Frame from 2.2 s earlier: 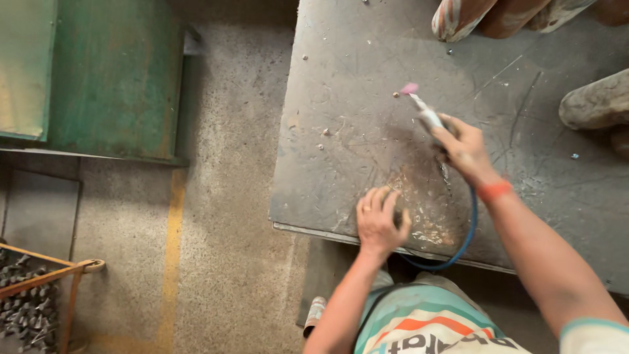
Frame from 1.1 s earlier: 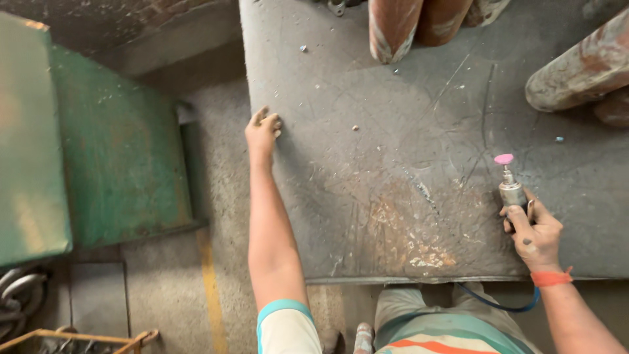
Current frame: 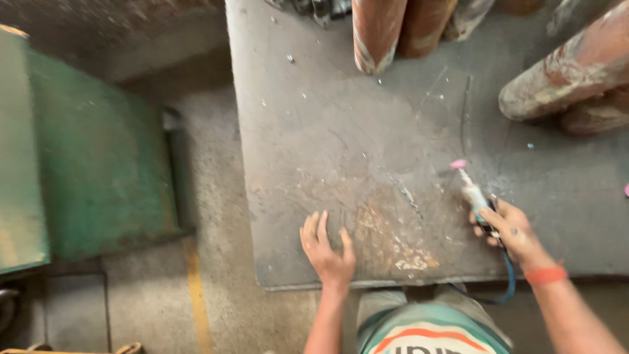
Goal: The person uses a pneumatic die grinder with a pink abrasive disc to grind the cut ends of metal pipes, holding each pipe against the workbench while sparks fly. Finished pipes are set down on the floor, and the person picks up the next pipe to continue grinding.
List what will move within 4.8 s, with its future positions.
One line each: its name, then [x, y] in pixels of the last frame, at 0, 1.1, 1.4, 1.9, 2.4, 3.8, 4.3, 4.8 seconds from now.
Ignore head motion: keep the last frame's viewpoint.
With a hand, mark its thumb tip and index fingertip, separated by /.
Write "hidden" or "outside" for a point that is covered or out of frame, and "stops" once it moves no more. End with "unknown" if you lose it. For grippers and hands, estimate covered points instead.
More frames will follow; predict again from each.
pneumatic die grinder with pink disc: [476, 199] [330, 185] [301, 153] [276, 157] [314, 96] [601, 278] [531, 317] outside
left hand: [345, 231]/[325, 213] [379, 261]/[348, 250] [379, 260]/[349, 249] [381, 260]/[353, 250] [382, 260]/[355, 249] unknown
right hand: [479, 208]/[472, 206] [335, 179]/[333, 187] [305, 149]/[311, 158] [278, 155]/[284, 161] [315, 93]/[319, 106] [605, 296]/[591, 286] [421, 322]/[420, 315] outside

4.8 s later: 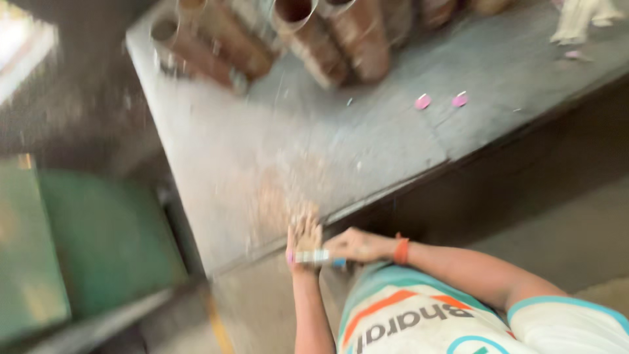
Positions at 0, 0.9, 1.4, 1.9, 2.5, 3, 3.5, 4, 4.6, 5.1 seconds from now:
pneumatic die grinder with pink disc: [322, 257] [349, 226] [345, 222] [373, 216] [432, 249] [369, 266] [355, 279] [337, 266] [380, 158] [392, 127]
left hand: [310, 241]/[302, 221] [346, 232]/[347, 215] [338, 229]/[342, 211] [334, 235]/[345, 223] [372, 286]/[373, 275] [382, 295]/[377, 283] [369, 311]/[368, 306] [350, 269]/[352, 261] [333, 232]/[338, 246] [301, 147]/[301, 139]
right hand: [329, 254]/[327, 260] [361, 220]/[356, 234] [356, 215]/[353, 231] [380, 210]/[376, 220] [430, 238]/[423, 254] [366, 265]/[371, 269] [352, 282]/[355, 279] [341, 268]/[335, 264] [380, 173]/[384, 155] [395, 140]/[404, 116]

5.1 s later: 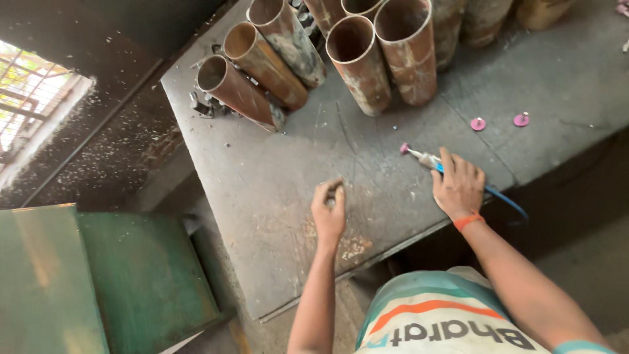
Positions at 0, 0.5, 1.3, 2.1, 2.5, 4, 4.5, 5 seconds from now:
pneumatic die grinder with pink disc: [430, 161] [432, 155] [429, 157] [436, 162] [458, 224] [437, 265] [431, 274] [434, 286]
rusty metal pipe with white streaks and welded nut: [242, 95] [252, 103] [298, 150] [327, 253] [324, 243] [337, 235] stops
left hand: [340, 190]/[339, 181] [243, 86]/[220, 82] [309, 142]/[269, 143] [343, 242]/[303, 252] [339, 230]/[302, 230] [353, 226]/[306, 244] stops
right hand: [434, 174]/[443, 150] [435, 166]/[446, 143] [433, 167]/[445, 145] [442, 175]/[448, 150] [466, 241]/[462, 231] [440, 279]/[426, 255] [439, 284]/[424, 261] [438, 292]/[423, 267]

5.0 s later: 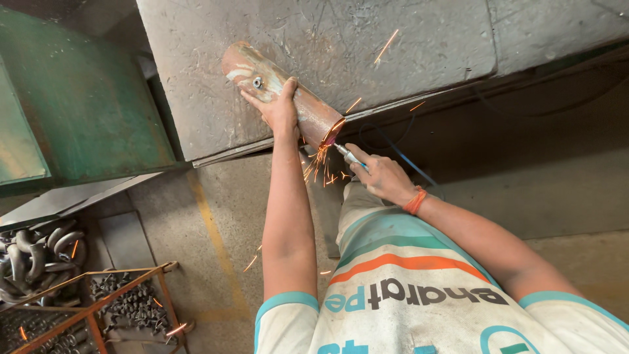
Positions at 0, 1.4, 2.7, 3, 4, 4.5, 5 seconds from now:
pneumatic die grinder with pink disc: [353, 159] [352, 154] [374, 142] [363, 146] [344, 174] [350, 169] [356, 152]
right hand: [354, 165]/[349, 140] [352, 159]/[347, 136] [374, 148]/[375, 124] [364, 152]/[362, 126] [348, 182]/[338, 157] [350, 176]/[346, 153] [358, 159]/[358, 139]

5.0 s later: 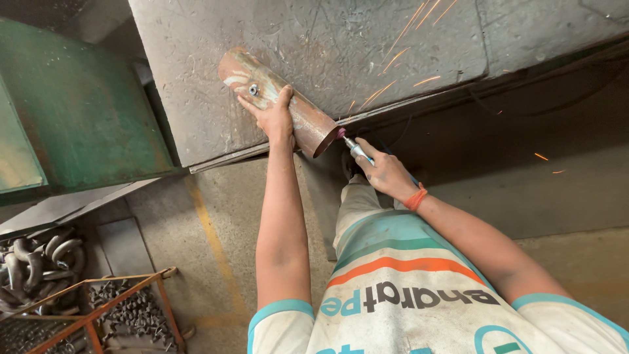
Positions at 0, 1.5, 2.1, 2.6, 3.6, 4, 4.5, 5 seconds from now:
pneumatic die grinder with pink disc: [358, 151] [381, 135] [407, 137] [371, 159] [354, 154] [349, 162] [343, 168] [344, 166]
rusty metal pipe with white streaks and welded nut: [279, 102] [286, 96] [267, 99] [281, 105] stops
left hand: [290, 90]/[236, 95] [296, 80]/[248, 84] [262, 91]/[245, 68] [285, 88]/[229, 90] stops
right hand: [359, 158]/[359, 138] [379, 148]/[386, 116] [404, 145]/[416, 116] [370, 169]/[369, 142] [357, 163]/[352, 139] [350, 170]/[346, 146] [343, 173]/[339, 150] [345, 173]/[339, 148]

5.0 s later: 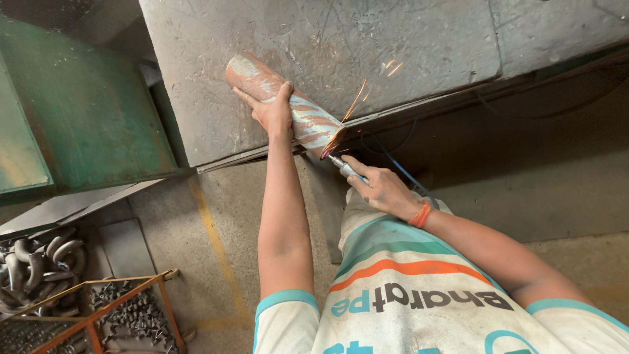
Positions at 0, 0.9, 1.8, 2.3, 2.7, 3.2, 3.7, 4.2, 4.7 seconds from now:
pneumatic die grinder with pink disc: [349, 171] [363, 155] [369, 151] [371, 151] [368, 153] [352, 169] [347, 178] [357, 172] [365, 160]
right hand: [350, 178]/[344, 153] [363, 162]/[360, 137] [370, 156]/[369, 132] [372, 157]/[372, 132] [370, 161]/[367, 135] [355, 178]/[347, 149] [350, 186]/[341, 160] [358, 176]/[354, 154] [365, 166]/[365, 146]

